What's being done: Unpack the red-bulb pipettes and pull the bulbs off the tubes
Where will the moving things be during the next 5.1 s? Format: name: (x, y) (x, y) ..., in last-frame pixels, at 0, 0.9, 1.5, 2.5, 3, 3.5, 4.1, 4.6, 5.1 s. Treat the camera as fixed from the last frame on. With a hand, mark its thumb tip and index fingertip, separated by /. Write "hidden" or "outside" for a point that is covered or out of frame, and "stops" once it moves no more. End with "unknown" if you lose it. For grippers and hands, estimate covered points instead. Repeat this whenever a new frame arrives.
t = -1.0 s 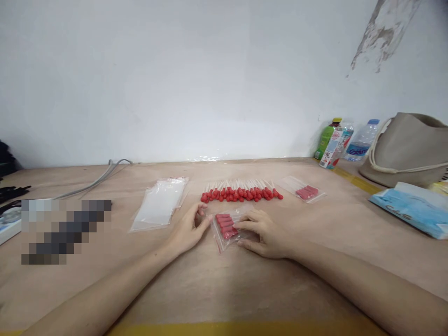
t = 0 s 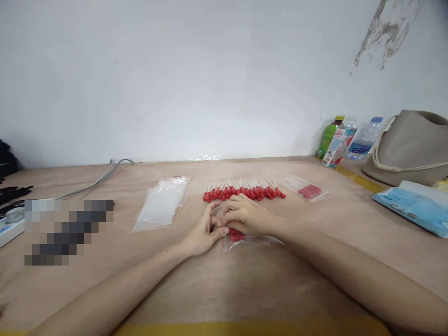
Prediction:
clear zip bag: (244, 235) (240, 237) (240, 234) (239, 223) (240, 223) (241, 225) (238, 225) (230, 224) (229, 223)
bunch of red-bulb pipettes: hidden hidden hidden hidden hidden (229, 225) (226, 221) (209, 214) (181, 180)
left hand: (229, 228)/(222, 204) (226, 223)/(223, 201) (215, 222)/(218, 213) (222, 223)/(229, 220) (228, 235)/(226, 225) (228, 234)/(229, 228) (224, 225)/(227, 219) (205, 215)/(208, 209) (176, 184)/(182, 178)
right hand: (225, 224)/(225, 227) (226, 224)/(223, 227) (231, 217)/(226, 219) (248, 230)/(245, 221) (249, 229)/(246, 222) (249, 230)/(246, 222) (249, 230)/(245, 221) stops

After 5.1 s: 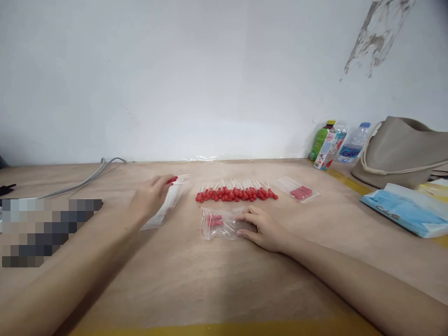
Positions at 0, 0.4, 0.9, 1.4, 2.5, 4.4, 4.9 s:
clear zip bag: (221, 224) (222, 224) (224, 226) (226, 226) (224, 221) (172, 183) (164, 189)
clear zip bag: (298, 190) (298, 190) (298, 190) (298, 190) (298, 190) hidden (226, 211)
bunch of red-bulb pipettes: (174, 180) (193, 195) (193, 195) (193, 195) hidden hidden hidden
bunch of red-bulb pipettes: (218, 221) (218, 221) (218, 221) (220, 223) (191, 189) hidden hidden
left hand: (168, 184)/(175, 178) (194, 201)/(197, 195) (203, 219)/(206, 219) (217, 228)/(216, 224) (188, 194)/(193, 192) (163, 188)/(161, 182) (161, 195)/(156, 191)

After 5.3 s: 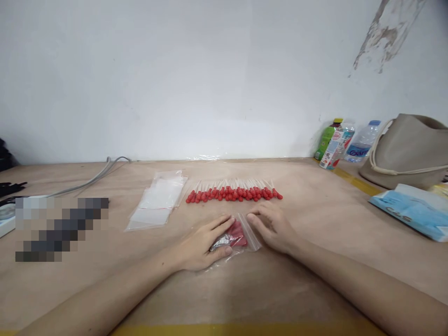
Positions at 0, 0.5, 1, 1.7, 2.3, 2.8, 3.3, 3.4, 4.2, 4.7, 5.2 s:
clear zip bag: (232, 239) (230, 237) (225, 245) (222, 248) (221, 247) (220, 248) (222, 240) (225, 241) (229, 230) stops
bunch of red-bulb pipettes: hidden hidden hidden hidden hidden hidden hidden hidden (239, 221) (258, 205) (280, 183)
left hand: (229, 250)/(236, 219) (227, 248)/(234, 219) (240, 225)/(247, 227) (237, 222)/(237, 227) (237, 224)/(239, 227) (237, 225)/(234, 231) (228, 216)/(236, 217) (231, 219)/(238, 219) (224, 238)/(227, 212) (223, 238)/(225, 215) (222, 237)/(225, 216)
right hand: (249, 222)/(246, 220) (244, 230)/(246, 235) (240, 230)/(247, 237) (249, 226)/(245, 226) (247, 227)/(246, 233) (249, 226)/(246, 237) (247, 227)/(242, 231) (243, 223)/(237, 224) (235, 224)/(230, 220) (263, 202)/(259, 199) (280, 186)/(278, 180)

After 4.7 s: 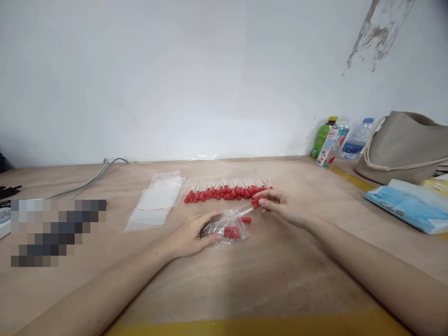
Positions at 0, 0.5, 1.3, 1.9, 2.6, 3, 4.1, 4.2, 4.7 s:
bunch of red-bulb pipettes: (255, 203) (277, 181) (278, 184) (280, 189) stops
bunch of red-bulb pipettes: (232, 231) (232, 231) (232, 231) (232, 231) (232, 231) (232, 231) (234, 220) (234, 220) (246, 214)
right hand: (260, 200)/(256, 197) (277, 184)/(275, 178) (278, 181)/(279, 182) (282, 186)/(280, 188) (284, 186)/(282, 188) (255, 213)/(253, 210) (235, 230)/(231, 221) (235, 230)/(230, 219) (251, 212)/(248, 209)

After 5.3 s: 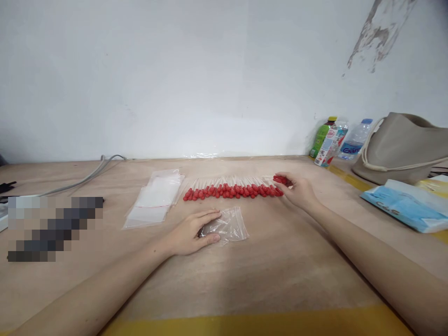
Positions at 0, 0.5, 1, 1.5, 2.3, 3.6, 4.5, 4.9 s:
clear zip bag: (225, 226) (225, 226) (225, 227) (218, 235) (161, 190) (152, 199) stops
bunch of red-bulb pipettes: (279, 179) (276, 185) (277, 190) (277, 190) (277, 190) hidden hidden hidden
red rubber pipette bulb: hidden hidden hidden (187, 197) (187, 197) (188, 194) (220, 215) (221, 214)
clear glass pipette tube: hidden hidden hidden hidden hidden (193, 184) (228, 214) (228, 215)
right hand: (276, 183)/(274, 175) (272, 187)/(268, 181) (255, 209)/(248, 196) (244, 238)/(231, 232) (243, 225)/(236, 221) (242, 227)/(235, 219) (231, 215)/(229, 214) (230, 215)/(233, 217)

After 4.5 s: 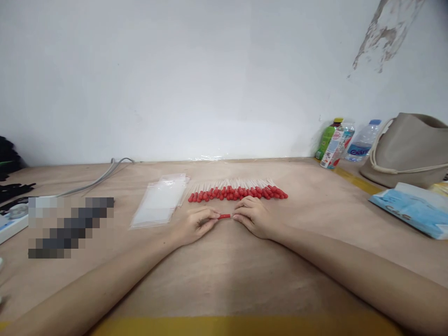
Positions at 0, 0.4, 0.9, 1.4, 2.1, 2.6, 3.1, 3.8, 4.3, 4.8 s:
red rubber pipette bulb: (224, 217) (225, 216) (225, 216) (226, 216) (203, 205) (188, 198) (187, 207) hidden hidden (184, 208)
clear glass pipette tube: (232, 217) (232, 217) (232, 216) (233, 215) (240, 214) (232, 207) (226, 214) stops
red-bulb glass pipette: (191, 198) (191, 198) (191, 198) (191, 198) (191, 198) (191, 198) (191, 198) (197, 197) (198, 193) (225, 212)
left hand: (215, 221)/(221, 219) (230, 219)/(233, 217) (229, 219)/(234, 215) (227, 220)/(233, 220) (214, 218)/(219, 220) (188, 202)/(194, 192) (196, 206)/(194, 206) (207, 199)/(204, 197) (201, 197)/(201, 193) (218, 212)/(224, 209)
right hand: (235, 217)/(233, 216) (234, 218)/(237, 220) (234, 218)/(228, 218) (236, 220)/(233, 226) (244, 217)/(238, 217) (238, 211)/(233, 211) (221, 220)/(226, 217) (234, 227)/(233, 216) (240, 215)/(234, 197) (236, 214)/(232, 211)

